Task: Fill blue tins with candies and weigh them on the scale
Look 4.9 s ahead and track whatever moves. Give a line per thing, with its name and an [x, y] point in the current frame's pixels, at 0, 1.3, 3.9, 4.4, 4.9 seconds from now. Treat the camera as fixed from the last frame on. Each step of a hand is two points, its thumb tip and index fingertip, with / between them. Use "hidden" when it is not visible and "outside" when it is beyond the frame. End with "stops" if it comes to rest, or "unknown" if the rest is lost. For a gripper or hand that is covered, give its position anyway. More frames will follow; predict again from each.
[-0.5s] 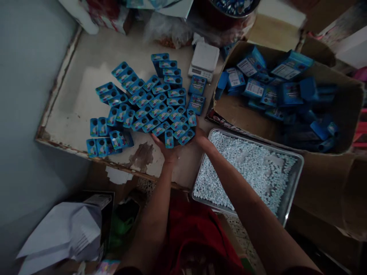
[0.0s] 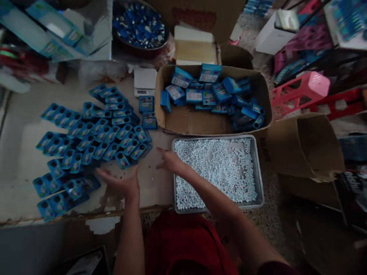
blue candy tin: [194, 95] [175, 127] hidden hidden hidden
blue candy tin: [209, 98] [230, 147] hidden hidden hidden
left hand: [136, 158]/[98, 159] [171, 123]/[173, 124] unknown
right hand: [156, 170]/[155, 151] [228, 150]/[229, 137] [232, 171]/[237, 162] [221, 169]/[218, 160] [228, 164]/[228, 161]

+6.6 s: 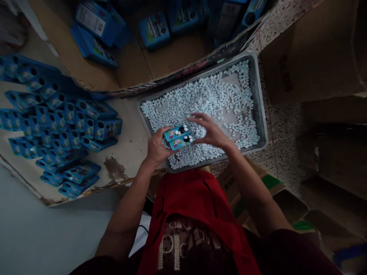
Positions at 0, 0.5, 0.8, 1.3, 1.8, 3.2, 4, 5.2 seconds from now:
blue candy tin: [176, 134] [174, 110] [187, 105] [186, 131] [184, 130] [163, 131] [160, 130] [72, 161]
blue candy tin: [181, 142] [178, 117] [188, 113] [191, 139] [189, 138] [169, 139] [167, 136] [80, 157]
handful of pale candies: hidden hidden [197, 105] [220, 119] [207, 131] [183, 122] hidden hidden
left hand: [182, 146]/[172, 128] [176, 125]/[170, 112] [186, 119]/[181, 106] [193, 140]/[184, 123] [188, 141]/[182, 124] [174, 143]/[163, 127] [173, 140]/[161, 124] [102, 154]/[79, 159]
right hand: [192, 136]/[190, 118] [206, 89]/[211, 77] [193, 96]/[190, 96] [235, 102]/[222, 107] [222, 115]/[210, 126] [187, 108]/[185, 117] [197, 125]/[200, 133] [233, 46]/[246, 21]

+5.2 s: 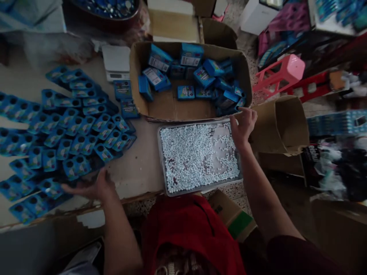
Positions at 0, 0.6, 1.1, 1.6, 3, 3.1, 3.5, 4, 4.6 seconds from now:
blue candy tin: [186, 92] [189, 92] [181, 116] [186, 153] [163, 151] [164, 148] [179, 148] [202, 148] [186, 149]
blue candy tin: [227, 100] [228, 97] [208, 129] [195, 152] [170, 155] [170, 155] [182, 155] [202, 157] [187, 157]
left hand: [109, 164]/[78, 166] [192, 103]/[190, 86] [188, 123]/[184, 96] [184, 149]/[186, 137] [171, 155]/[163, 148] [173, 155]/[163, 147] [186, 157]/[179, 148] [206, 166]/[198, 145] [189, 159]/[185, 146]
right hand: [231, 117]/[237, 110] [221, 95]/[221, 95] [214, 138]/[218, 131] [203, 157]/[200, 152] [178, 142]/[176, 141] [189, 141]/[187, 140] [196, 138]/[191, 133] unknown

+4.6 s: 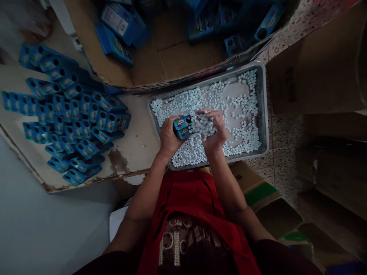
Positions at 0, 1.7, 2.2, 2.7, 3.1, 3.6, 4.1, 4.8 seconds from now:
blue candy tin: [182, 123] [191, 127] [190, 125] [182, 119] [177, 119] [182, 106] [186, 121] [179, 126]
blue candy tin: [185, 132] [190, 134] [190, 136] [185, 127] [180, 127] [181, 117] [186, 131] [183, 134]
handful of pale candies: hidden [197, 127] [216, 123] [200, 126] hidden hidden hidden hidden
handful of pale candies: hidden hidden hidden hidden hidden hidden [209, 118] [191, 125]
left hand: [189, 134]/[180, 119] [186, 133]/[189, 125] [198, 139]/[184, 120] [191, 134]/[179, 117] [182, 135]/[174, 118] [177, 121]/[178, 102] [193, 139]/[186, 117] [188, 141]/[177, 124]
right hand: [215, 116]/[207, 119] [198, 125]/[195, 122] [227, 113]/[219, 113] [214, 117]/[200, 124] [215, 111]/[208, 110] [193, 98]/[194, 90] [217, 104]/[210, 111] [199, 110]/[190, 120]

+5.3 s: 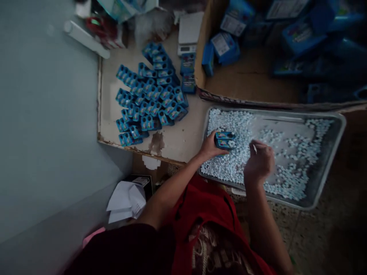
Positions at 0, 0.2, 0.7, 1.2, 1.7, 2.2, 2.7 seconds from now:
blue candy tin: [225, 136] [227, 143] [193, 138] [156, 137] [170, 141] [219, 143] [226, 140]
blue candy tin: [226, 144] [227, 152] [195, 147] [161, 142] [172, 150] [221, 152] [228, 149]
left hand: [231, 156]/[224, 138] [231, 163]/[224, 142] [200, 157]/[192, 133] [161, 150]/[157, 134] [175, 160]/[168, 137] [226, 161]/[215, 139] [235, 159]/[220, 137]

